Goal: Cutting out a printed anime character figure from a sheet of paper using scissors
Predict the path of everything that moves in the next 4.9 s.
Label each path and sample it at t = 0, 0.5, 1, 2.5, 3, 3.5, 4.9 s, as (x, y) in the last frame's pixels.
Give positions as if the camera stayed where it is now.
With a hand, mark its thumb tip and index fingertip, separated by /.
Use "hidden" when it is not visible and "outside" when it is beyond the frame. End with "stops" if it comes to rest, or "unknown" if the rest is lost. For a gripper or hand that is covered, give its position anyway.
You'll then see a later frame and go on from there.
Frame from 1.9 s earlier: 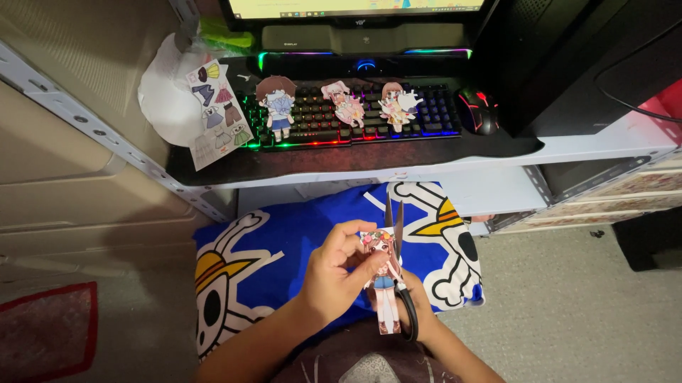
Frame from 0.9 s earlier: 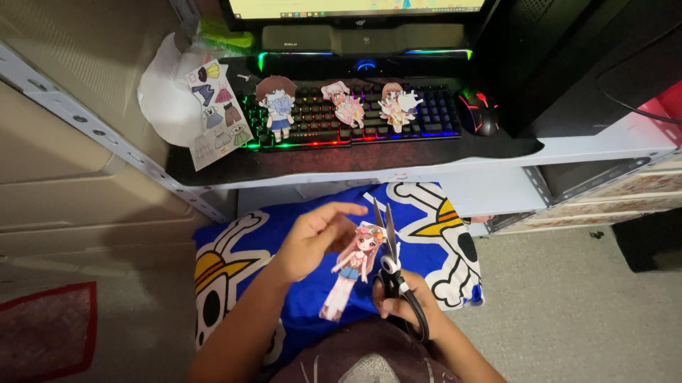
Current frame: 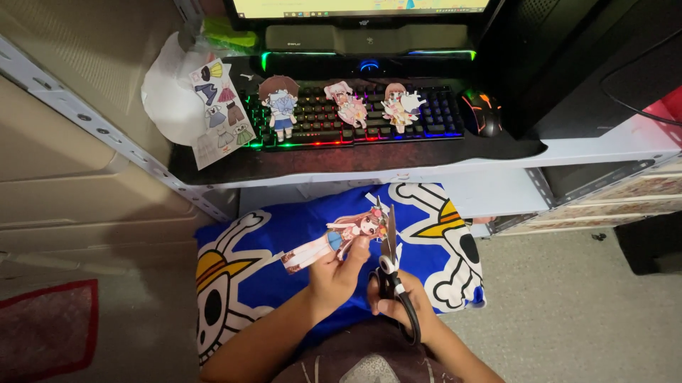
pink-haired anime girl paper cutout with blue shorts: (337, 239) (339, 243) (340, 242) (342, 234) (345, 239) (348, 251) (365, 253)
scissors with black and white handles: (390, 270) (392, 272) (393, 272) (392, 275) (394, 275) (397, 274) (404, 264)
left hand: (361, 243)/(367, 252) (365, 243)/(376, 243) (367, 244)/(378, 242) (367, 245)/(375, 247) (369, 247)/(378, 245) (376, 252)/(381, 248) (362, 267)/(366, 256)
right hand: (375, 302)/(373, 295) (381, 306)/(376, 298) (383, 306)/(378, 296) (385, 309)/(381, 304) (384, 311)/(378, 302) (386, 308)/(380, 296) (389, 293)/(384, 290)

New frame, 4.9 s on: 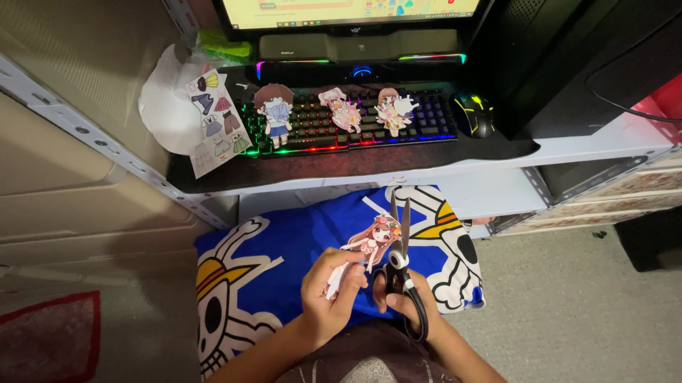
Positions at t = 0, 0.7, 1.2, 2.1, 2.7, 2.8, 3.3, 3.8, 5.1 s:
pink-haired anime girl paper cutout with blue shorts: (359, 255) (357, 254) (352, 251) (346, 253) (347, 254) (347, 254) (343, 251) (331, 255) (328, 244)
scissors with black and white handles: (400, 265) (398, 263) (396, 263) (395, 268) (397, 265) (397, 265) (394, 266) (385, 271) (386, 273)
left hand: (357, 269)/(361, 258) (354, 267)/(356, 249) (347, 263)/(351, 243) (338, 257)/(348, 245) (340, 259)/(349, 246) (340, 259)/(349, 246) (356, 263)/(331, 216) (358, 246)/(363, 254) (358, 244)/(361, 239)
right hand: (385, 295)/(380, 291) (383, 293)/(379, 295) (383, 293)/(380, 296) (385, 300)/(378, 290) (384, 297)/(380, 294) (385, 296)/(379, 292) (383, 297)/(378, 291) (371, 301)/(369, 306) (373, 304)/(372, 304)

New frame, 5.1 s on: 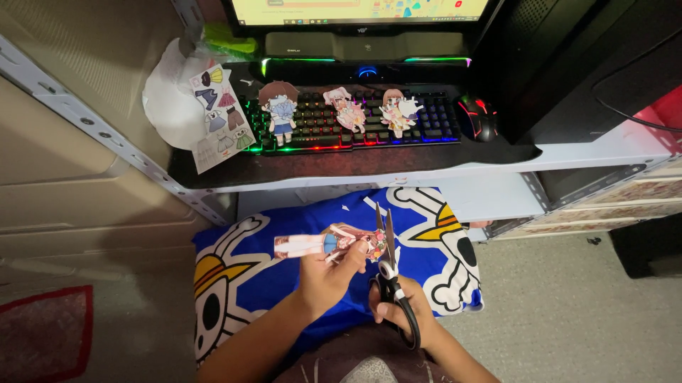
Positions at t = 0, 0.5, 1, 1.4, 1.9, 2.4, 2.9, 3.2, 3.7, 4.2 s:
pink-haired anime girl paper cutout with blue shorts: (332, 244) (335, 241) (336, 237) (339, 250) (344, 262) (360, 273) (358, 268) (342, 237) stops
left hand: (362, 244)/(365, 239) (363, 244)/(369, 238) (365, 243)/(369, 238) (368, 250)/(373, 243) (373, 259)/(380, 252) (387, 265)/(391, 283) (382, 263)/(392, 274) (359, 247)/(358, 258) stops

